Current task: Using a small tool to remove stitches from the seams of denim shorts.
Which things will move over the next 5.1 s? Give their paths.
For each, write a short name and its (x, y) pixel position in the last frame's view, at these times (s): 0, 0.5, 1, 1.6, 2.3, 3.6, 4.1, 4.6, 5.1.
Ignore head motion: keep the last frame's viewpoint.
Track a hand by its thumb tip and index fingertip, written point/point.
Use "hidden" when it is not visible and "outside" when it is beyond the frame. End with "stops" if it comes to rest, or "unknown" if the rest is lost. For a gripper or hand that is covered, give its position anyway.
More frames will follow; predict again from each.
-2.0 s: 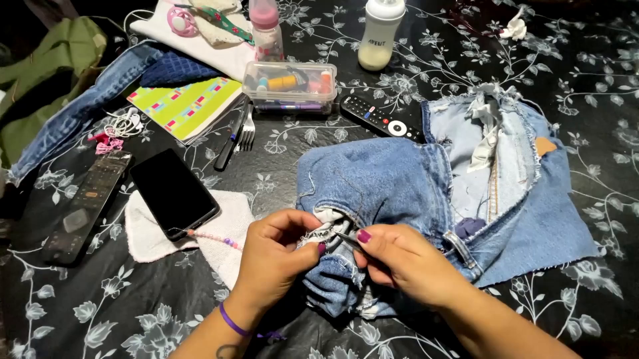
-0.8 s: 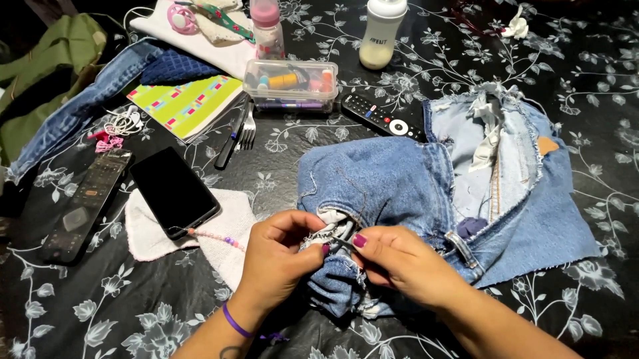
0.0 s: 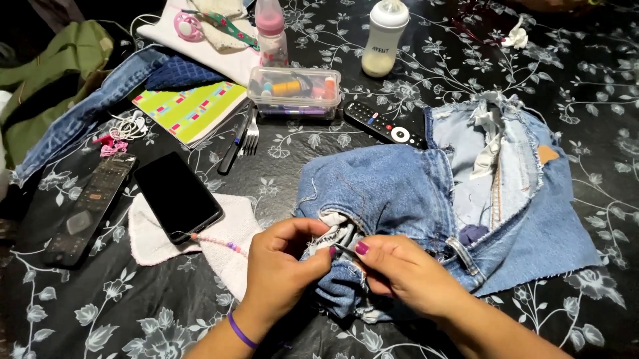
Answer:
right hand: (358, 248)/(375, 275) (356, 247)/(373, 272) (357, 246)/(374, 274) (355, 248)/(374, 274) (357, 248)/(376, 272) (361, 248)/(376, 278) (358, 245)/(376, 276) (357, 247)/(375, 275) (356, 250)/(363, 270)

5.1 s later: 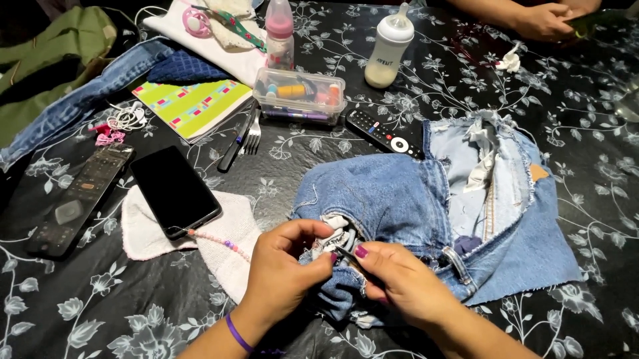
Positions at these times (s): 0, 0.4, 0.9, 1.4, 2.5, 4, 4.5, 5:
small metal thread snips: (350, 257) (352, 257) (351, 257) (351, 257) (351, 256) (355, 249) (368, 241) (376, 244)
left hand: (331, 255)/(329, 233) (329, 255)/(327, 233) (329, 257)/(329, 235) (326, 253)/(324, 231) (324, 251)/(322, 232) (318, 250)/(319, 230) (322, 258)/(325, 238) (325, 239)/(322, 236)
right hand: (356, 253)/(362, 274) (358, 251)/(374, 284) (357, 251)/(364, 277) (357, 251)/(371, 283) (357, 249)/(372, 284) (361, 242)/(358, 274) (372, 232)/(366, 265) (343, 247)/(367, 251)

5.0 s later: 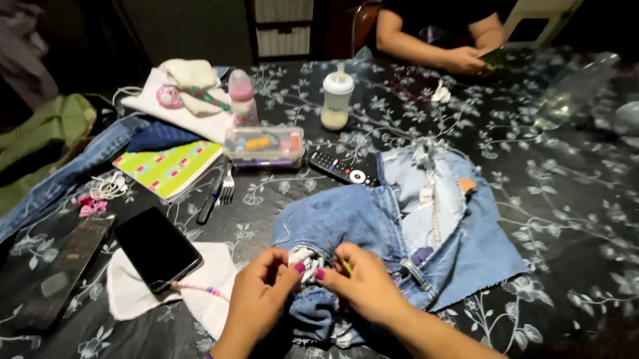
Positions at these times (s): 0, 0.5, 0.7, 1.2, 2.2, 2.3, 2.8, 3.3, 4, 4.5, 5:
blue denim shorts: (394, 235) (392, 237) (398, 239) (387, 233) (377, 238) (378, 237) (359, 221) (370, 225) (402, 242) (408, 247) (408, 249)
small metal thread snips: (345, 266) (349, 243) (349, 248) (342, 282) hidden hidden (355, 284) (337, 280) (397, 291) (413, 292) (433, 291)
left hand: (298, 269)/(297, 266) (290, 263)/(288, 277) (295, 270)/(279, 280) (304, 270)/(311, 245) (344, 321)/(346, 314) (339, 310)/(345, 289) (310, 283)/(308, 269) (286, 264)/(279, 262) (318, 290)/(327, 282) (335, 284)/(339, 281) (360, 302)/(342, 304)
right hand: (316, 274)/(338, 274) (319, 257)/(333, 249) (322, 256)/(352, 261) (307, 278)/(340, 286) (283, 266)/(328, 257) (298, 247)/(335, 255) (309, 292)/(353, 297) (326, 278)/(347, 287) (348, 296)/(380, 297) (355, 299)/(408, 303) (368, 311)/(418, 302)

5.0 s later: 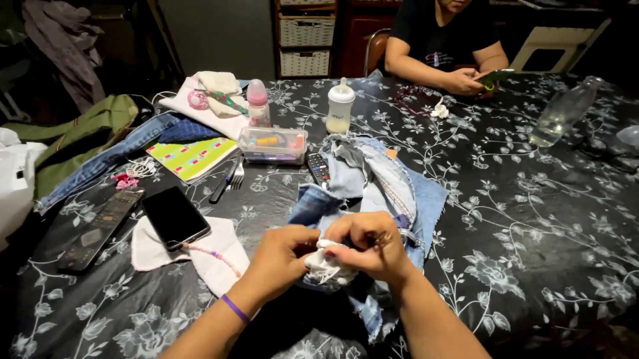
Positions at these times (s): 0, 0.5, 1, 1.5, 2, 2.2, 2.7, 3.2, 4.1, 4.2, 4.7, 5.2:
blue denim shorts: (366, 211) (362, 216) (352, 219) (351, 220) (342, 220) (340, 216) (330, 208) (327, 216) stops
small metal thread snips: (379, 238) (390, 231) (394, 240) (387, 235) (348, 246) (345, 248) (320, 228) (319, 265) (313, 263) (313, 262) (316, 264) (311, 265)
left hand: (328, 256)/(314, 259) (324, 255)/(326, 251) (328, 266)/(335, 251) (303, 253)/(313, 250) (300, 249)/(294, 253) (297, 258)/(288, 252) (301, 260)/(276, 256) (299, 258)/(279, 256) (300, 260)/(283, 258) (299, 260)/(283, 258) stops
right hand: (327, 250)/(368, 247) (340, 252)/(376, 247) (339, 256)/(373, 254) (336, 257)/(370, 252) (309, 256)/(346, 260) (307, 258)/(340, 262) (323, 235)/(317, 225) (323, 262)/(320, 267) (320, 258)/(322, 270) (320, 259)/(323, 268) (323, 260)/(323, 268) (317, 261)/(321, 267)

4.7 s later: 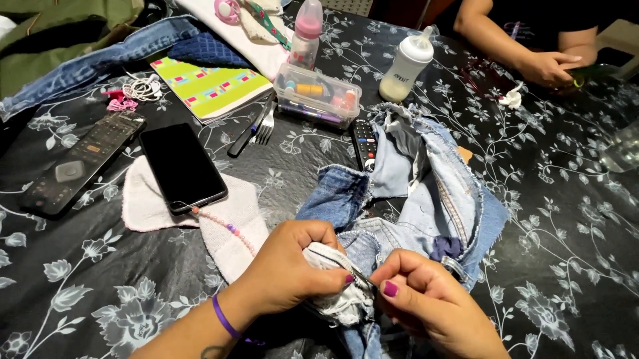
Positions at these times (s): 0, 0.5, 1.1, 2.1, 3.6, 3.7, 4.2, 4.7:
left hand: (348, 277)/(329, 268) (347, 283)/(334, 273) (344, 281)/(333, 273) (341, 266)/(328, 258) (338, 267)/(327, 259) (341, 263)/(324, 258) (340, 270)/(326, 266) (346, 270)/(328, 266)
right hand: (383, 284)/(377, 290) (374, 283)/(374, 289) (377, 283)/(371, 290) (374, 268)/(375, 276) (368, 277)/(377, 279) (371, 282)/(379, 281) (370, 276)/(376, 278) (369, 275)/(380, 277)

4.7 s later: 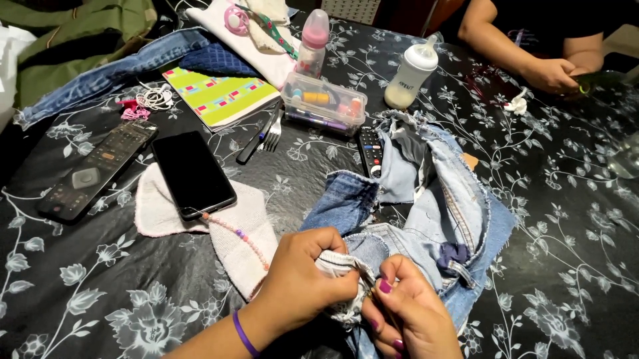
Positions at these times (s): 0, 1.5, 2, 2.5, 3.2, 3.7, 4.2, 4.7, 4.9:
small metal thread snips: (372, 287) (369, 285) (369, 286) (367, 285) (374, 288) (368, 284) (389, 274) (368, 283) (367, 284)
right hand: (377, 281)/(388, 283) (373, 281)/(388, 285) (374, 282)/(385, 287) (374, 282)/(385, 283) (378, 282)/(389, 288) (376, 284)/(388, 285) (394, 274)/(406, 279) (375, 282)/(387, 288) (374, 283)/(387, 287)

